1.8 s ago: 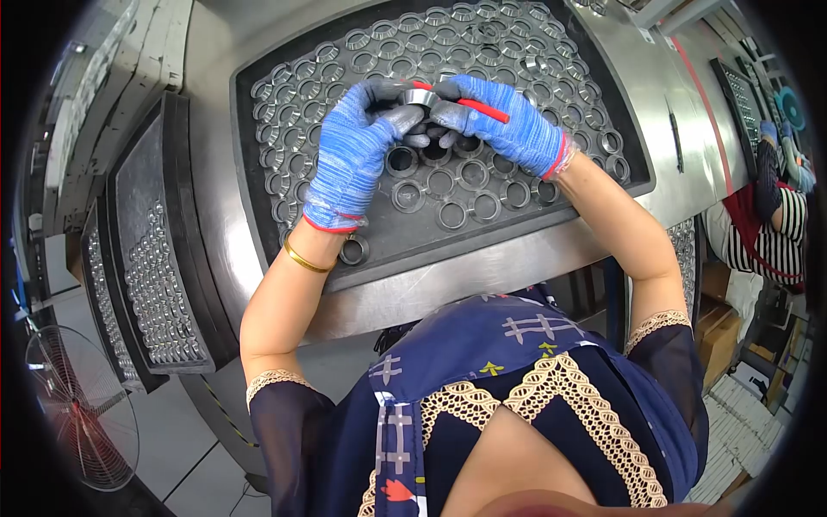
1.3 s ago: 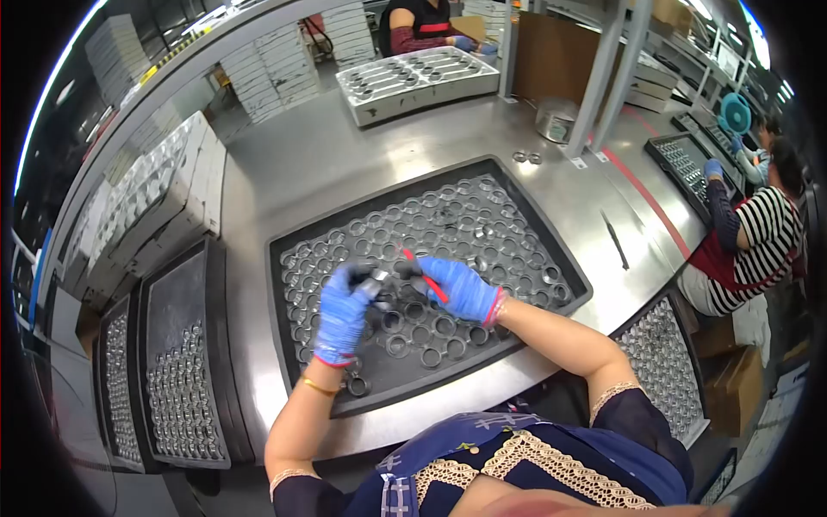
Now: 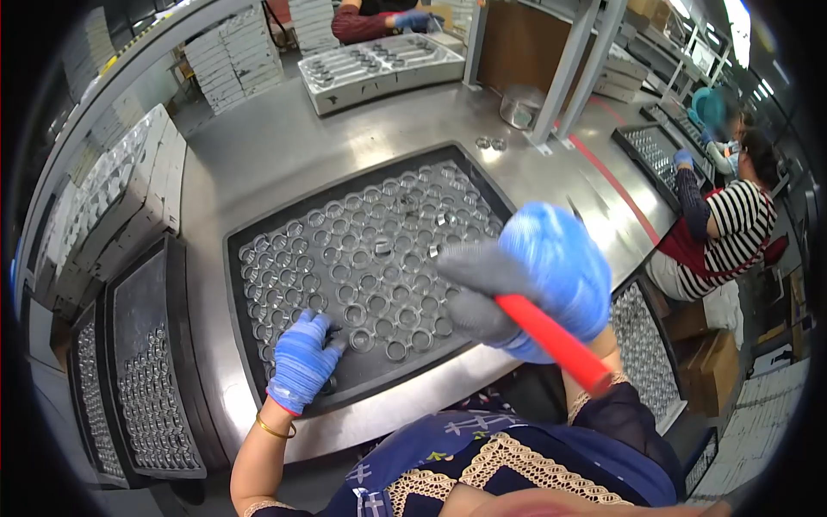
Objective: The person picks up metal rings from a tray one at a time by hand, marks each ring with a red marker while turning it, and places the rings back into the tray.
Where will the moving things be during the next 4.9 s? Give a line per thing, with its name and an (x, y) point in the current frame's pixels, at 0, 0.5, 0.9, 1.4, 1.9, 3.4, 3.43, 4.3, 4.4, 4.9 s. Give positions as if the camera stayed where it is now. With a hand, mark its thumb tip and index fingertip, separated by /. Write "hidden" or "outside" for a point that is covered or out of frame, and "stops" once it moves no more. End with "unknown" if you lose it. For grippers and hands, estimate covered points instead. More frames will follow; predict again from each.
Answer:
red marker: (536, 330) (452, 93) (602, 262) (431, 210) (409, 204) (387, 255) (388, 254) (387, 257) (386, 256) (389, 242)
metal ring: (360, 340) (360, 340) (360, 340) (360, 340) (357, 324) (358, 266) (357, 263) (358, 265) (357, 265) (318, 257)
left hand: (340, 342)/(332, 329) (341, 348)/(334, 333) (353, 347)/(346, 335) (344, 332)/(336, 322) (346, 314)/(346, 304) (359, 273)/(349, 255) (359, 272)/(350, 255) (359, 274)/(350, 255) (359, 274)/(349, 256) (314, 262)/(321, 249)
right hand: (434, 311)/(439, 265) (428, 118)/(434, 117) (494, 265)/(498, 227) (422, 179)/(427, 183) (399, 214)/(401, 209) (368, 265)/(356, 260) (368, 263)/(356, 259) (368, 265)/(354, 259) (367, 266)/(352, 259) (373, 245)/(364, 230)

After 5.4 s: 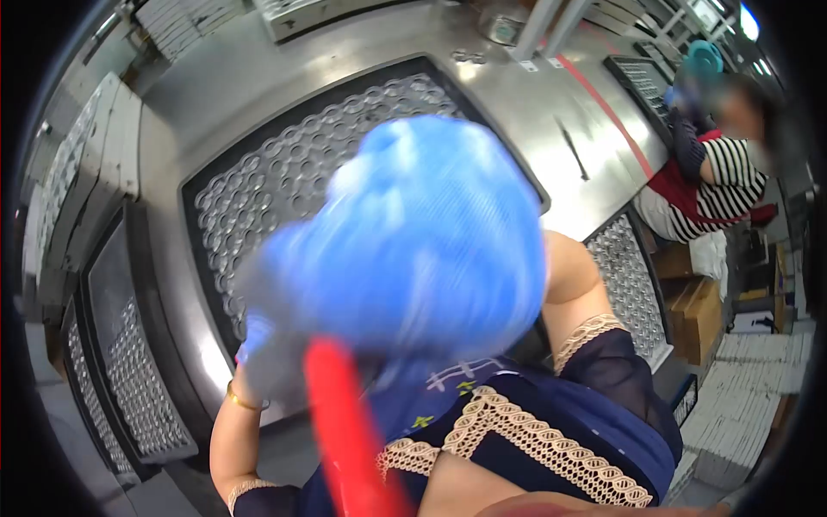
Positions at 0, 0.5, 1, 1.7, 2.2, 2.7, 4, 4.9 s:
red marker: (346, 427) (262, 452) (258, 470) (312, 239) (333, 187) (438, 121) (337, 189) (344, 194)
metal ring: (317, 250) (317, 250) (317, 250) (317, 250) (317, 250) (316, 249) (299, 202) (308, 207)
left hand: (320, 305)/(316, 291) (316, 292)/(311, 278) (315, 284)/(309, 269) (313, 261)/(307, 245) (292, 261)/(286, 248) (314, 245)/(306, 231) (302, 211)/(293, 189) (308, 216)/(296, 198)
right hand: (307, 337)/(316, 268) (296, 392)/(301, 325) (290, 427)/(327, 338) (246, 457)/(231, 424) (315, 193)/(310, 192) (376, 118)/(371, 94) (297, 205)/(297, 198) (314, 206)/(305, 195)

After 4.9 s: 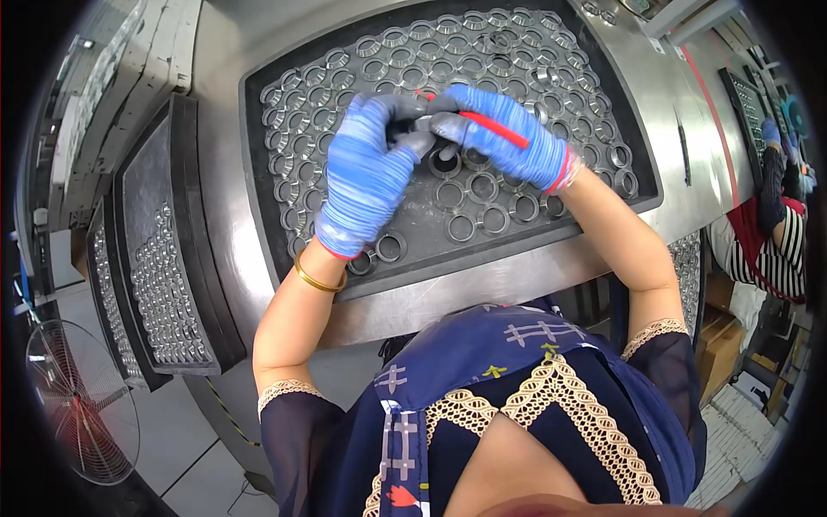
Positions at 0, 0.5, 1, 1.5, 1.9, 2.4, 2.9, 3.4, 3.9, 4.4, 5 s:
red marker: (481, 121) (481, 110) (482, 110) (479, 121) (471, 141) (470, 104) (503, 93) (496, 95) (517, 74) (529, 57) (492, 108)
metal ring: (389, 247) (389, 247) (389, 247) (389, 247) (389, 247) (424, 244) stops
metal ring: (424, 124) (423, 114) (423, 114) (423, 121) (415, 107) hidden hidden hidden (385, 243) stops
metal ring: (408, 149) (408, 149) (408, 149) (408, 149) (408, 149) (408, 149) (408, 149) (408, 149) (408, 149) (419, 136) (442, 111)
left hand: (424, 135)/(412, 110) (428, 128)/(413, 106) (429, 132)/(417, 110) (422, 133)/(409, 107) (390, 112)/(407, 100) (422, 244)/(423, 221) (407, 240)/(407, 206) (405, 237)/(432, 227) (387, 156)/(382, 142) (409, 126)/(411, 105) (440, 126)/(432, 105)
right hand: (442, 126)/(424, 109) (443, 116)/(419, 112) (437, 117)/(422, 116) (439, 128)/(415, 109) (429, 142)/(415, 112) (466, 85)/(469, 104) (471, 96)/(479, 100) (497, 56)/(479, 95) (486, 73)/(470, 90) (533, 27)/(499, 59) (450, 109)/(436, 109)

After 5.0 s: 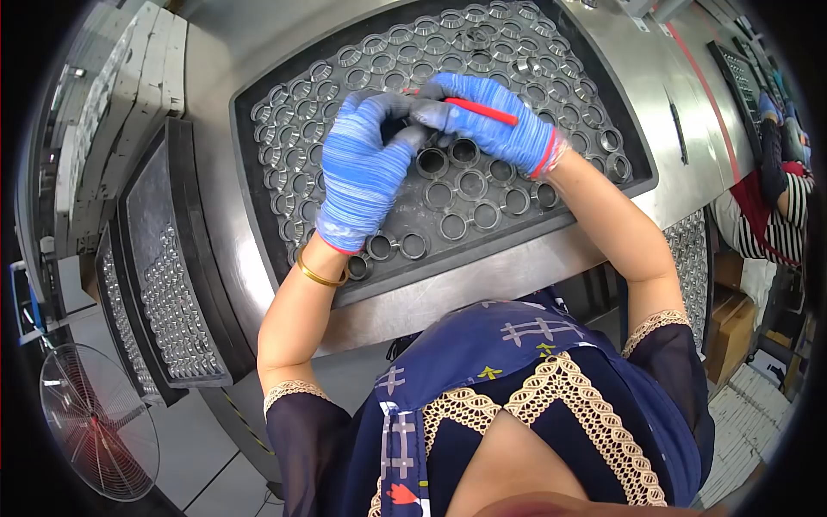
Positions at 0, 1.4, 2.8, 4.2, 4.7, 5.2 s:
red marker: (465, 105) (464, 110) (480, 83) (461, 95) (454, 113) (472, 92)
metal ring: (416, 114) (407, 115) (402, 194) hidden hidden hidden
metal ring: (383, 126) (383, 126) (383, 126) (395, 103) (402, 122) (403, 106)
left hand: (417, 129)/(407, 109) (408, 129)/(396, 98) (399, 211)/(400, 197) (385, 114)/(371, 86) (410, 125)/(394, 95) (405, 121)/(382, 79)
right hand: (423, 111)/(412, 112) (424, 112)/(404, 109) (424, 103)/(424, 84) (402, 92)/(402, 71) (401, 124)/(393, 109) (419, 98)/(404, 108)

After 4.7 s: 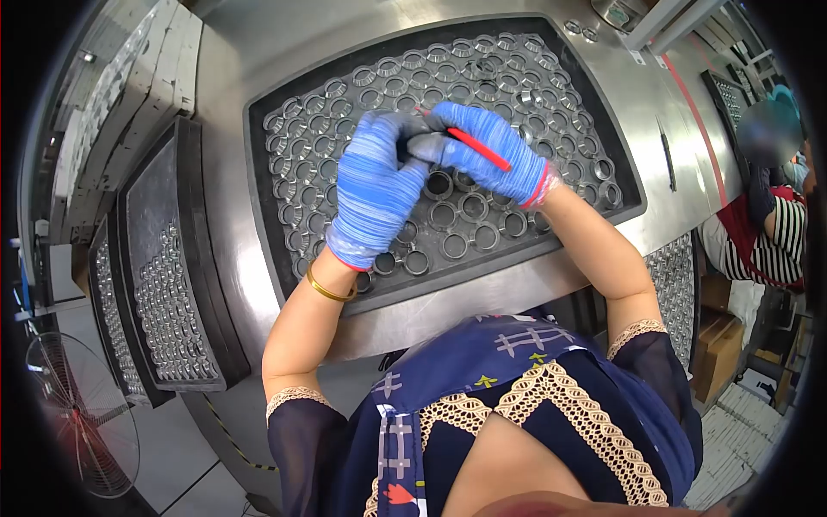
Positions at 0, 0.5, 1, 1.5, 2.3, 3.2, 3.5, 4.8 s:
red marker: (468, 141) (486, 123) (480, 126) (475, 137) (478, 129) (507, 110) (494, 107) (470, 139)
metal ring: (416, 145) (420, 130) (419, 127) (420, 132) (416, 124) hidden hidden hidden
metal ring: (390, 123) (390, 123) (390, 123) (390, 123) (390, 123) (390, 123) (387, 118) (421, 138)
left hand: (426, 148)/(415, 120) (423, 145)/(405, 104) (422, 145)/(413, 115) (417, 145)/(407, 115) (414, 138)/(407, 115) (385, 159)/(385, 143) (380, 124)/(379, 113) (415, 153)/(407, 123)
right hand: (420, 148)/(411, 132) (440, 125)/(423, 132) (436, 125)/(419, 132) (434, 136)/(416, 128) (440, 130)/(416, 119) (466, 88)/(444, 93) (456, 96)/(446, 95) (433, 141)/(418, 126)

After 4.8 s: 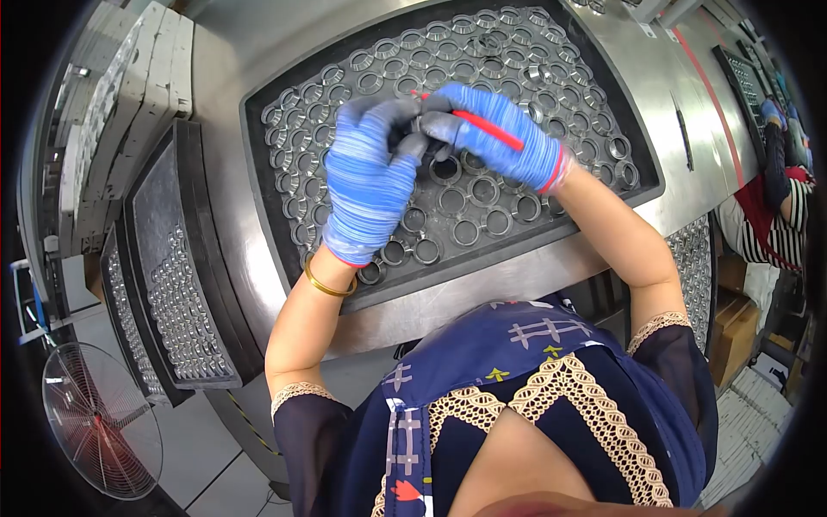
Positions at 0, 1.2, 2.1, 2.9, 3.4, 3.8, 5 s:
red marker: (474, 121) (473, 118) (468, 123) (479, 107) (480, 99) (470, 119) (479, 110)
metal ring: (419, 124) (413, 122) (404, 110) hidden hidden hidden hidden
metal ring: hidden hidden hidden (372, 87) (426, 101) (429, 126) (416, 113)
left hand: (416, 139)/(405, 107) (415, 138)/(402, 108) (397, 123)/(392, 103) (373, 110)/(368, 90) (418, 117)/(422, 94) (427, 134)/(421, 107) (420, 129)/(404, 105)
right hand: (433, 125)/(418, 110) (435, 123)/(414, 115) (425, 125)/(409, 119) (440, 102)/(432, 80) (441, 94)/(430, 94) (427, 134)/(420, 109) (441, 117)/(416, 108)

